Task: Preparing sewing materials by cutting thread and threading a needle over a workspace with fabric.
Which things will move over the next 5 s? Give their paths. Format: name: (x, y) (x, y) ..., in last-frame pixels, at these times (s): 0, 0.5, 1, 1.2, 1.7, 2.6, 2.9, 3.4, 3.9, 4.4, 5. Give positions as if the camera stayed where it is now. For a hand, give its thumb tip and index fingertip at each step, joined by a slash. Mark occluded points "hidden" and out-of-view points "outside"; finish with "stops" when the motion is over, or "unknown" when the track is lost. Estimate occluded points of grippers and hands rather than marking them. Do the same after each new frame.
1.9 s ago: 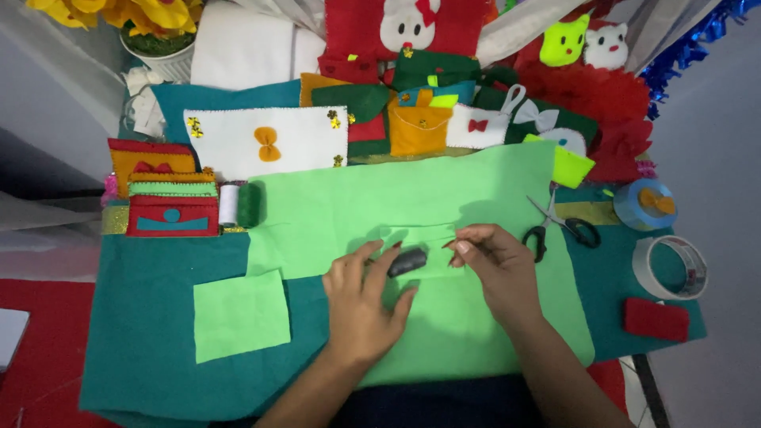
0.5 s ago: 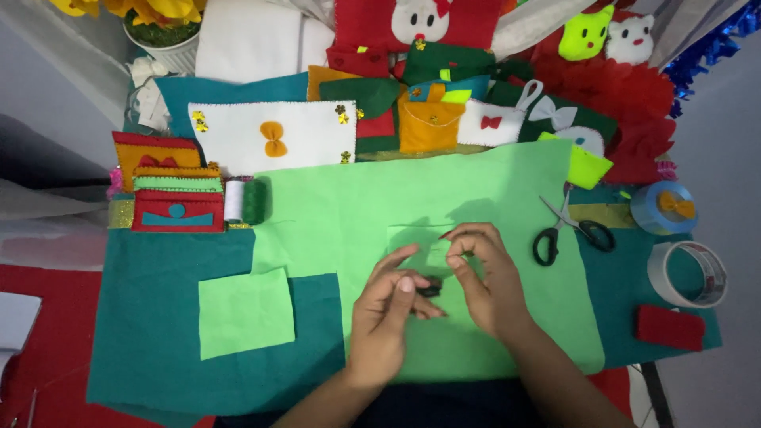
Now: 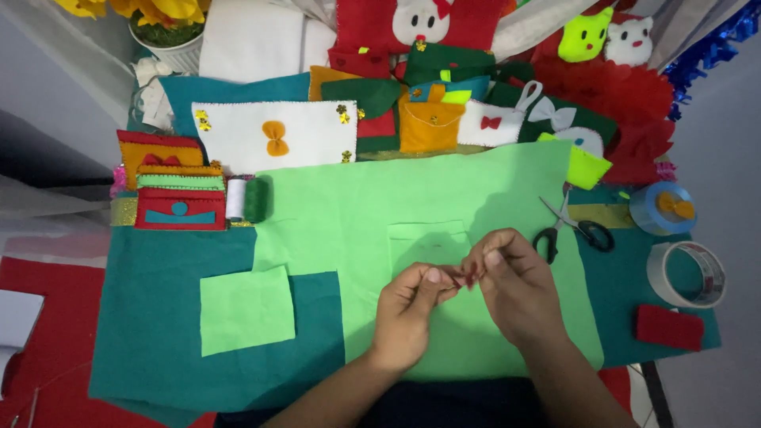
left hand: (438, 272)/(453, 285) (445, 280)/(462, 287) (447, 290)/(459, 286) (447, 291)/(458, 287) (443, 289)/(457, 283) (422, 286)/(427, 260) (441, 295)/(442, 283) (442, 294)/(446, 292) stops
right hand: (489, 253)/(483, 263) (490, 255)/(484, 260) (461, 279)/(462, 280) (459, 281)/(457, 285) (456, 279)/(458, 282) (462, 274)/(459, 276) (467, 283)/(465, 286) (449, 288)/(455, 292) stops

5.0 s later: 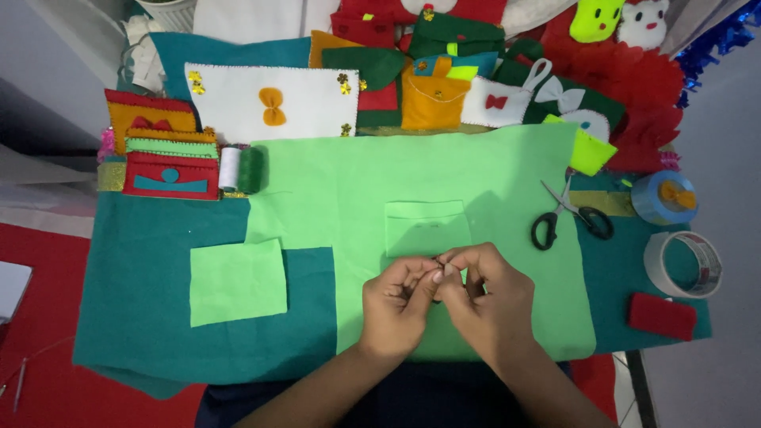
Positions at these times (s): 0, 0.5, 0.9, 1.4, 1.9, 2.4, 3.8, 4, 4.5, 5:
dark grey thread spool: (423, 305) (423, 305) (423, 305) (423, 305) (423, 305) (408, 315) (417, 291) (421, 288) (428, 305) (428, 305)
black-handled scissors: (565, 209) (565, 209) (565, 209) (565, 209) (565, 209) (565, 209) (565, 209) (565, 209) (565, 209) (579, 217)
sewing needle: (442, 267) (441, 267) (441, 266) (416, 268) (388, 270) hidden (282, 242) (247, 296) hidden hidden
length of dark thread: hidden hidden hidden hidden (443, 255) (390, 287) (356, 267) (359, 265) (367, 260) (324, 228)
left hand: (437, 275)/(439, 271) (437, 275)/(440, 271) (438, 276)/(441, 270) (435, 283)/(442, 283) (400, 266)/(402, 271) (377, 222)/(380, 230) (251, 242)/(251, 234) (211, 294)/(202, 296) (264, 259)/(259, 246) (118, 272)/(118, 252)
right hand: (446, 271)/(452, 272) (446, 272)/(451, 273) (447, 267)/(448, 269) (442, 264)/(438, 265) (506, 242)/(502, 248) (420, 317)/(421, 314) (405, 303)/(419, 276) (409, 301)/(423, 273) (484, 260)/(489, 237) (570, 239)/(600, 223)

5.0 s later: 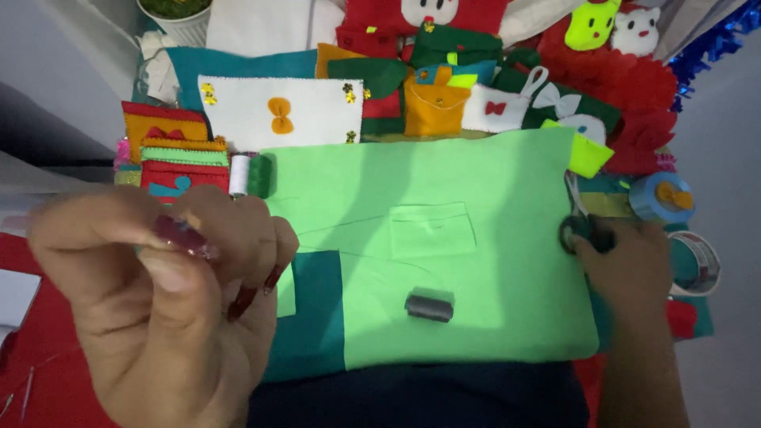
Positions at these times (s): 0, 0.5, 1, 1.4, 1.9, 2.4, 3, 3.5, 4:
black-handled scissors: (579, 220) (555, 284) (504, 310) (556, 251) (573, 240) stops
length of dark thread: (345, 224) (351, 267) (356, 231) (350, 241) (392, 238) (416, 278) (430, 301) (429, 281) (435, 274)
left hand: (176, 259)/(167, 246) (165, 268)/(156, 252) (197, 274)/(186, 259) (199, 263)/(188, 257) (318, 263)/(320, 257) (384, 283)/(391, 284) (387, 332)/(390, 336) (368, 327)/(350, 283) (375, 326)/(383, 323)
right hand: (571, 241)/(600, 226) (570, 311)/(565, 276) (515, 335)/(517, 314) (563, 280)/(573, 246) (456, 377)/(394, 302) (443, 253)/(413, 257) (498, 236)/(480, 271) (537, 205)/(524, 215) (424, 363)/(395, 349)

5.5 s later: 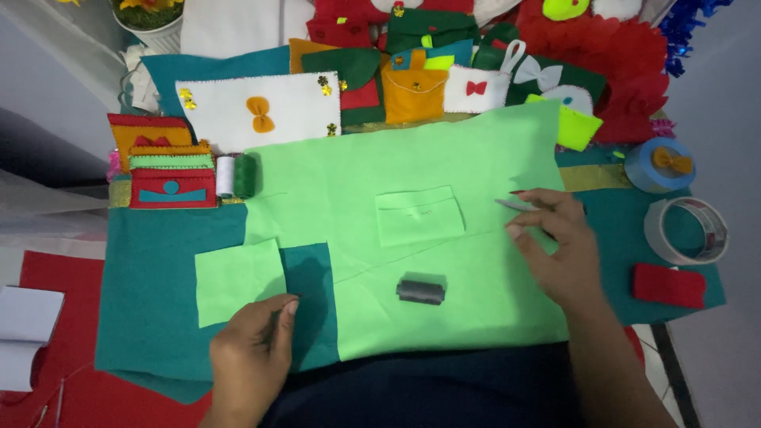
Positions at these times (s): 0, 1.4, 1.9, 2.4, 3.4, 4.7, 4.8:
length of dark thread: (398, 259) (375, 268) (378, 267) (371, 272) (373, 276) (361, 279) (361, 281)
left hand: (294, 311)/(294, 299) (272, 308)/(276, 284) (236, 302)/(259, 280) (235, 308)/(255, 285) (240, 308)/(258, 286) (220, 312)/(246, 290) (214, 313)/(243, 289)
right hand: (511, 229)/(511, 223) (432, 242)/(435, 254) (442, 247)/(442, 248) (426, 250)/(430, 255) (420, 264)/(426, 265) (404, 264)/(420, 273) (406, 264)/(420, 271)

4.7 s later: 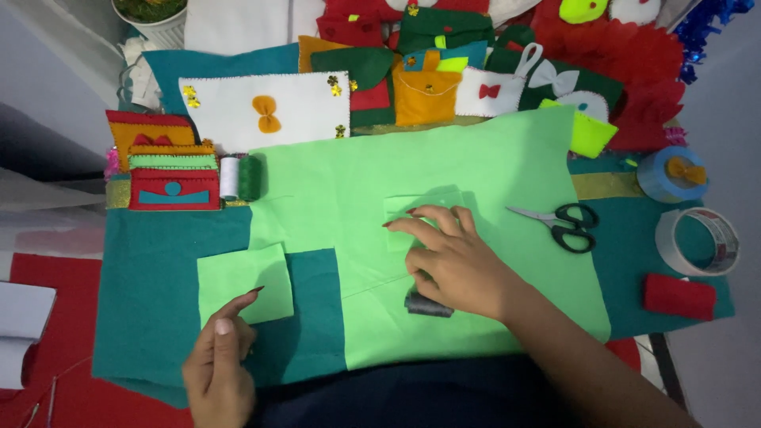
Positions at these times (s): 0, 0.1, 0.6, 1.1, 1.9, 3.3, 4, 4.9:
length of dark thread: (371, 287) (371, 288) (377, 282) (371, 286) (381, 270) (368, 282) (380, 284) (381, 281)
left hand: (226, 320)/(252, 296) (221, 321)/(249, 296) (207, 321)/(239, 294) (203, 321)/(235, 293) (164, 319)/(204, 283) (153, 326)/(190, 292) (165, 326)/(198, 293) (267, 287)/(227, 253)
right hand: (414, 271)/(430, 280) (416, 271)/(430, 278) (428, 267)/(437, 270) (414, 268)/(425, 279) (452, 252)/(454, 255) (417, 279)/(419, 280) (443, 270)/(447, 274) (464, 249)/(465, 257)

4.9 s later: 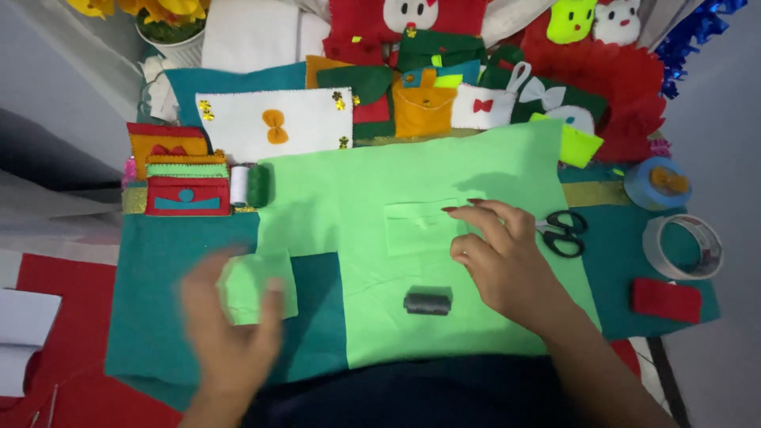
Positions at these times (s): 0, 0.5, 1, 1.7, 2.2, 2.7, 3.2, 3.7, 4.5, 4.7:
length of dark thread: (380, 282) (362, 286) (353, 292) (390, 282) (406, 280) (410, 276) (383, 333) (389, 335) (454, 287) (456, 295)
left hand: (274, 285)/(237, 253) (231, 331)/(238, 297) (227, 334)/(220, 313) (252, 349)/(267, 338) (289, 347)/(288, 342) (305, 361)/(308, 364) (322, 404)/(323, 410) (373, 398)/(350, 304) (438, 292)/(452, 291) (443, 298)/(456, 302)
right hand: (459, 252)/(460, 259) (426, 271)/(430, 278) (423, 273)/(434, 278) (485, 256)/(483, 251) (502, 249)/(498, 233) (341, 352)/(316, 338) (435, 263)/(428, 289) (441, 306)/(440, 332) (476, 288)/(467, 284) (467, 296)/(450, 289)

